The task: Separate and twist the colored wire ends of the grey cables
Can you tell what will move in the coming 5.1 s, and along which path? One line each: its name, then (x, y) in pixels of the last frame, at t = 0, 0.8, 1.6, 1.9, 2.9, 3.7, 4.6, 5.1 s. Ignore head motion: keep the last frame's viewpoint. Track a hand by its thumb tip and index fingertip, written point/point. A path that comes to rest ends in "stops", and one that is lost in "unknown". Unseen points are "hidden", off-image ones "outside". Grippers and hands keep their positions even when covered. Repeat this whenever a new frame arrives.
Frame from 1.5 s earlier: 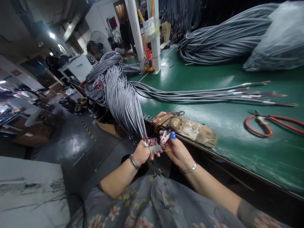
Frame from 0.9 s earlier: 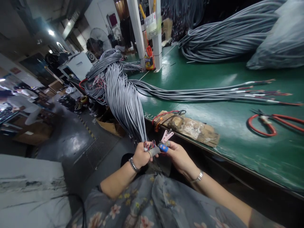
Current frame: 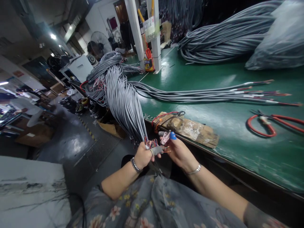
left hand: (164, 146)/(160, 153) (161, 149)/(159, 153) (163, 147)/(160, 154) (161, 147)/(159, 154) (159, 147)/(157, 152) (161, 145)/(158, 151) (166, 156)/(157, 158) (164, 145)/(159, 151)
right hand: (170, 133)/(161, 137) (169, 134)/(163, 139) (174, 131)/(161, 137) (168, 135)/(162, 139) (175, 132)/(162, 137) (171, 133)/(163, 134) (159, 148)/(161, 151) (172, 134)/(162, 138)

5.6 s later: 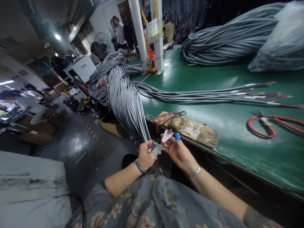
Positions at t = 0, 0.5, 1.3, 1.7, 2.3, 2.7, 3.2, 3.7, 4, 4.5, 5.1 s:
bunch of grey cables with colored wire ends: (147, 138) (145, 144) (144, 138) (144, 138) (137, 136) (144, 138) (144, 139) (143, 141) (145, 144) (143, 141) (143, 141)
left hand: (165, 145)/(159, 149) (166, 169)/(162, 161) (159, 162)/(161, 148) (161, 158)/(156, 139) (138, 148)/(143, 144) (161, 151)/(161, 148) (156, 147)/(158, 148) (158, 154)/(155, 156) (158, 157)/(157, 158) (162, 159)/(154, 161) (159, 149)/(156, 158)
right hand: (175, 133)/(164, 137) (177, 145)/(173, 147) (153, 155)/(152, 156) (158, 160)/(152, 152) (158, 156)/(155, 154) (156, 153)/(154, 152) (156, 153)/(153, 150) (161, 156)/(161, 155) (160, 152)/(164, 156) (158, 153)/(161, 155) (159, 153)/(162, 157)

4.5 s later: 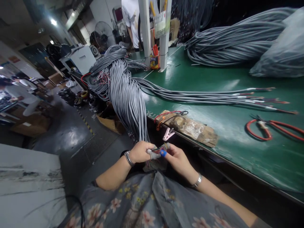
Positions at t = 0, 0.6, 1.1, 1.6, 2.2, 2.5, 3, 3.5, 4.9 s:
left hand: (161, 156)/(153, 157) (159, 146)/(156, 155) (158, 152)/(156, 157) (158, 148)/(158, 155) (157, 146)/(157, 154) (158, 144)/(157, 153) (157, 143)/(155, 152) (161, 144)/(156, 151) (166, 144)/(161, 154)
right hand: (158, 150)/(160, 152) (159, 150)/(162, 154) (159, 147)/(159, 148) (158, 145)/(159, 148) (159, 145)/(160, 149) (159, 145)/(162, 149) (159, 147)/(160, 150) (177, 135)/(165, 141) (172, 130)/(164, 132)

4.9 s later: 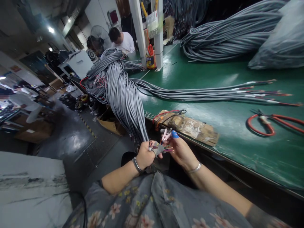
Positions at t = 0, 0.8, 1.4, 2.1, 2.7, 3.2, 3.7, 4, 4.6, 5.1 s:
left hand: (165, 145)/(161, 156) (161, 146)/(158, 156) (160, 143)/(159, 153) (159, 154)/(158, 158) (159, 152)/(157, 157) (162, 148)/(158, 157) (164, 147)/(161, 155) (167, 145)/(161, 153) (166, 147)/(160, 156) (164, 144)/(161, 154)
right hand: (171, 130)/(163, 133) (171, 130)/(165, 132) (170, 129)/(162, 132) (162, 145)/(163, 148) (164, 149)/(163, 150) (160, 146)/(162, 149) (173, 130)/(164, 133) (173, 131)/(163, 133) (174, 130)/(163, 133) (172, 131)/(165, 136)

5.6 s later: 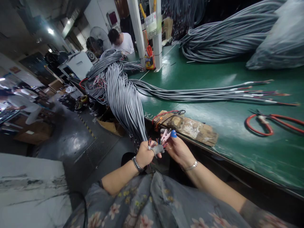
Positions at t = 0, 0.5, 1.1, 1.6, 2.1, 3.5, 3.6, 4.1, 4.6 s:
right hand: (170, 130)/(162, 133) (169, 132)/(163, 134) (171, 130)/(162, 133) (173, 132)/(163, 136) (165, 143)/(161, 146) (171, 134)/(166, 140) (171, 131)/(163, 136) (170, 132)/(162, 137) (170, 132)/(162, 134)

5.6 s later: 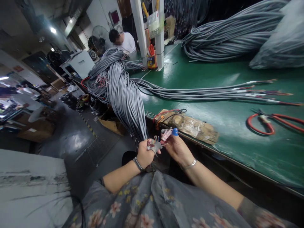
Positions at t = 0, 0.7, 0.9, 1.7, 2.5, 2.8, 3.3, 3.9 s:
left hand: (161, 142)/(158, 151) (161, 141)/(159, 150) (162, 141)/(159, 150) (159, 141)/(158, 150) (160, 141)/(158, 150) (159, 144)/(155, 151) (163, 154)/(155, 158) (163, 155)/(156, 159)
right hand: (172, 128)/(165, 132) (169, 131)/(164, 136) (173, 131)/(167, 138) (169, 130)/(163, 132) (172, 130)/(163, 131) (170, 138)/(161, 143) (161, 148)/(161, 150) (159, 149)/(161, 150)

